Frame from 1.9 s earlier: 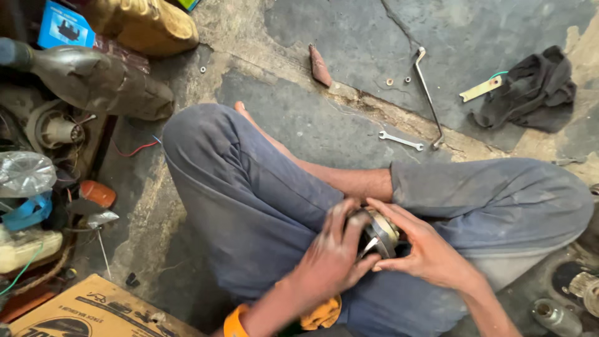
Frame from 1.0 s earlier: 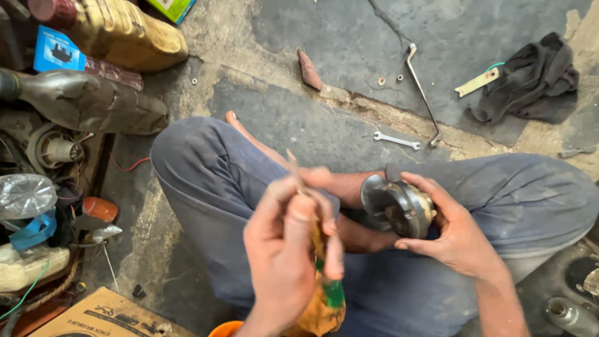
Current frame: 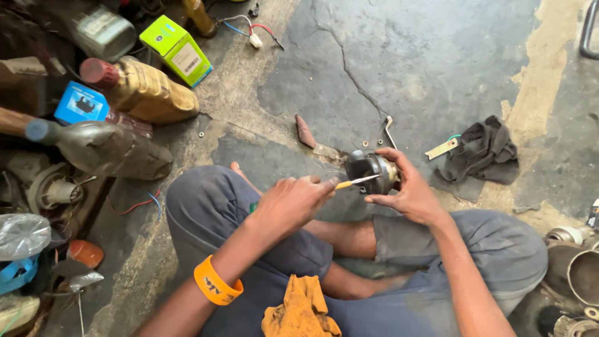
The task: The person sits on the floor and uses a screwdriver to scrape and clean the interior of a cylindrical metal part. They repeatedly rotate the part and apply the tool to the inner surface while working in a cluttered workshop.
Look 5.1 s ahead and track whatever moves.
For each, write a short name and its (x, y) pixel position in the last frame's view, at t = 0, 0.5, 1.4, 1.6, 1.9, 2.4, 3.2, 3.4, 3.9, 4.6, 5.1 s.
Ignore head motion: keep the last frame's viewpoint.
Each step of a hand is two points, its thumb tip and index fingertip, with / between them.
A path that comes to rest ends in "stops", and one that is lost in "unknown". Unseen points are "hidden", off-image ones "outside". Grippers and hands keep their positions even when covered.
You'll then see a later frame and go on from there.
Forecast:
round black metal horn: (372, 173) (364, 172) (359, 174) (356, 173) (358, 175) (363, 177) stops
green-handled screwdriver with yellow shaft: (320, 191) (316, 186) (307, 178) (305, 180) (311, 192) stops
left hand: (332, 195)/(336, 182) (327, 187)/(331, 177) (335, 177)/(326, 177) (338, 176)/(333, 177) (341, 180)/(341, 180) (348, 182)/(348, 169) (361, 177)/(367, 152) (361, 178)/(365, 151) (361, 179)/(366, 164) (360, 180)/(368, 159) (361, 179)/(370, 159)
right hand: (368, 203)/(376, 151) (364, 201)/(366, 153) (357, 200)/(360, 149) (358, 200)/(359, 148) (362, 201)/(363, 150) stops

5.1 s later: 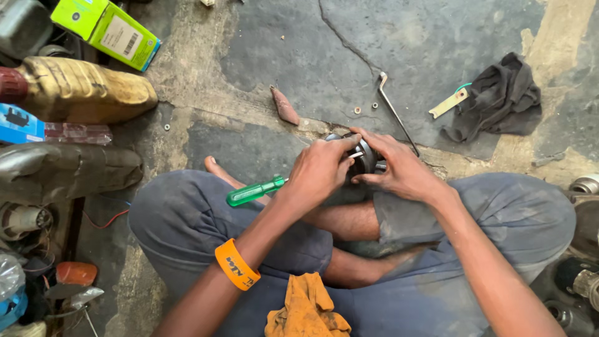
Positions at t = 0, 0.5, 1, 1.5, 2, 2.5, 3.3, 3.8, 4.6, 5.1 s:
small silver open-end wrench: (381, 167) (381, 167) (381, 167) (381, 167) (386, 163) (392, 158) (387, 165) (373, 154) hidden hidden
left hand: (352, 159)/(360, 134) (360, 166)/(350, 131) (368, 172)/(350, 133) (375, 173)/(348, 143) (376, 175)/(348, 144) (375, 175)/(347, 134) (371, 174)/(348, 130) (372, 174)/(346, 131) (373, 173)/(344, 135) (367, 171)/(344, 133)
right hand: (358, 183)/(353, 126) (362, 175)/(357, 126) (373, 181)/(357, 126) (394, 168)/(389, 140) (386, 175)/(393, 167) (411, 165)/(401, 155) (397, 168)/(385, 161) (383, 155)/(380, 153) (378, 154)/(375, 154) (376, 152)/(375, 150)

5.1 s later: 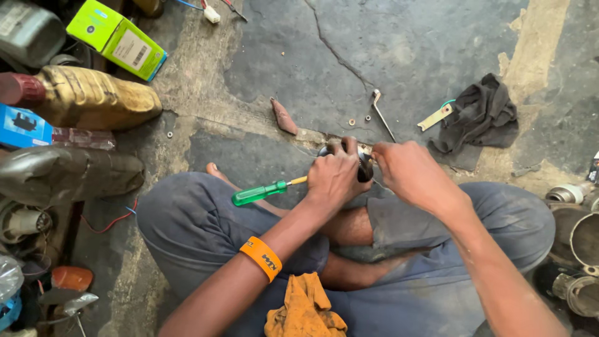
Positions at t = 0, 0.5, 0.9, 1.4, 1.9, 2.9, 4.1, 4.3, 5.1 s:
round black metal horn: (352, 160) (350, 158) (351, 157) (366, 162) (395, 189) (354, 186) (368, 176) (368, 177) (372, 185)
green-handled screwdriver with yellow shaft: (299, 180) (298, 177) (297, 176) (290, 192) (411, 174) (400, 167) (406, 235) (407, 239) (429, 251)
small silver open-end wrench: hidden (369, 154) (378, 162) (374, 138) stops
left hand: (368, 179)/(346, 142) (371, 177)/(346, 147) (376, 181)/(345, 145) (360, 154)/(327, 127) (411, 124)/(411, 115) (354, 179)/(336, 156) (376, 186)/(370, 161) (378, 186)/(371, 162) (384, 197)/(378, 167)
right hand: (378, 159)/(376, 157) (377, 156)/(376, 153) (387, 173)/(383, 164) (389, 162)/(390, 153) (384, 204)/(381, 188) (399, 188)/(392, 186) (425, 271)/(415, 245) (429, 277)/(416, 251) (451, 283)/(440, 264)

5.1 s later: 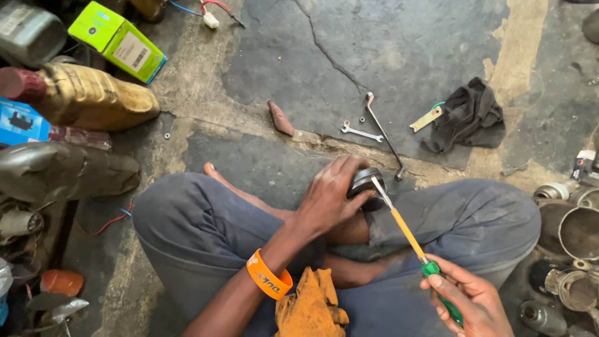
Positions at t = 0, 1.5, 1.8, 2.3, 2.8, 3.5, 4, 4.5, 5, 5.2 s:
round black metal horn: (361, 183) (369, 200) (388, 213) (396, 215) (347, 182) (369, 193) (371, 194) (375, 200) stops
green-handled screwdriver with yellow shaft: (416, 248) (435, 251) (424, 288) (435, 304) (438, 240) (343, 131) (343, 133) (473, 162) (491, 183) (490, 178)
small silver open-end wrench: (361, 133) (361, 133) (361, 133) (361, 133) (361, 133) hidden hidden (426, 187) (427, 204) (427, 201)
left hand: (372, 194)/(367, 164) (377, 207)/(373, 180) (378, 237)/(389, 209) (393, 245)/(397, 215) (352, 187)/(343, 160) (358, 213)/(373, 178) (363, 205)/(377, 183) (363, 219)/(381, 187) stops
right hand: (437, 278)/(426, 260) (474, 283)/(468, 251) (447, 326)/(429, 312) (428, 315)/(428, 303) (448, 266)/(440, 258) (349, 139)/(352, 129) (349, 137)/(356, 130) (447, 184)/(446, 176) (454, 207)/(455, 204) (453, 203)/(456, 198)

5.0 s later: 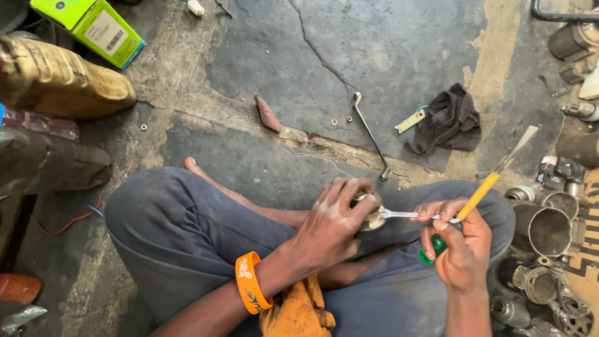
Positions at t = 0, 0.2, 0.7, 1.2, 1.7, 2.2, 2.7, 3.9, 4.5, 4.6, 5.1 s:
round black metal horn: (367, 213) (366, 211) (365, 214) (368, 215) (369, 210) (371, 218) (368, 226) (374, 235) (378, 222) (379, 223) (372, 218)
green-handled screwdriver with yellow shaft: (477, 197) (477, 191) (449, 197) (462, 223) (464, 209) (461, 214) (439, 190) (455, 274) (472, 273) (460, 265) (443, 257)
small silver open-end wrench: (416, 215) (416, 212) (425, 200) (420, 221) (419, 220) (420, 225) (407, 215) (414, 254) (418, 261) (417, 264) (411, 259)
left hand: (356, 230)/(375, 200) (356, 229)/(375, 198) (367, 231)/(373, 201) (367, 237)/(377, 200) (378, 248)/(389, 212) (378, 247)/(394, 219) (382, 244)/(389, 216) (377, 258)/(391, 230) (388, 251)/(395, 239) (389, 252)/(394, 242) (381, 247)/(386, 239)
right hand: (441, 219)/(442, 216) (440, 214)/(443, 209) (411, 211)/(409, 196) (441, 233)/(436, 218) (447, 228)/(438, 218) (447, 238)/(434, 229) (421, 217)/(410, 216) (431, 269)/(423, 256) (436, 275)/(426, 265) (431, 274)/(424, 266) (427, 274)/(414, 264)

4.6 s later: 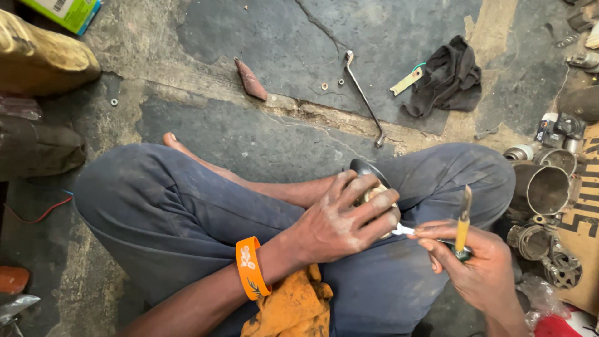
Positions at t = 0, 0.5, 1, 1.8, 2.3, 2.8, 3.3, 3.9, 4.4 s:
round black metal horn: (373, 195) (366, 189) (362, 185) (351, 182) (361, 202) (363, 227) (366, 224) (322, 170) (325, 171)
green-handled screwdriver with yellow shaft: (462, 231) (444, 223) (462, 227) (424, 222) (420, 189) (401, 185) (399, 185) (398, 213) (390, 215)
small silver open-end wrench: (416, 232) (410, 228) (417, 229) (400, 222) (400, 207) (388, 207) (387, 207) (339, 101) (353, 114)
left hand: (384, 224)/(390, 214) (376, 219)/(381, 211) (375, 210)/(379, 199) (369, 214)/(374, 196) (363, 220)/(381, 194) (368, 233)/(372, 207) (366, 234)/(361, 209) (335, 156)/(322, 135) (340, 166)/(331, 140)
right hand: (431, 241)/(424, 234) (427, 241)/(414, 232) (427, 240)/(418, 227) (404, 234)/(397, 214) (406, 214)/(390, 205) (394, 207)/(384, 209) (393, 210)/(383, 197) (412, 257)/(407, 219) (409, 255)/(402, 225)

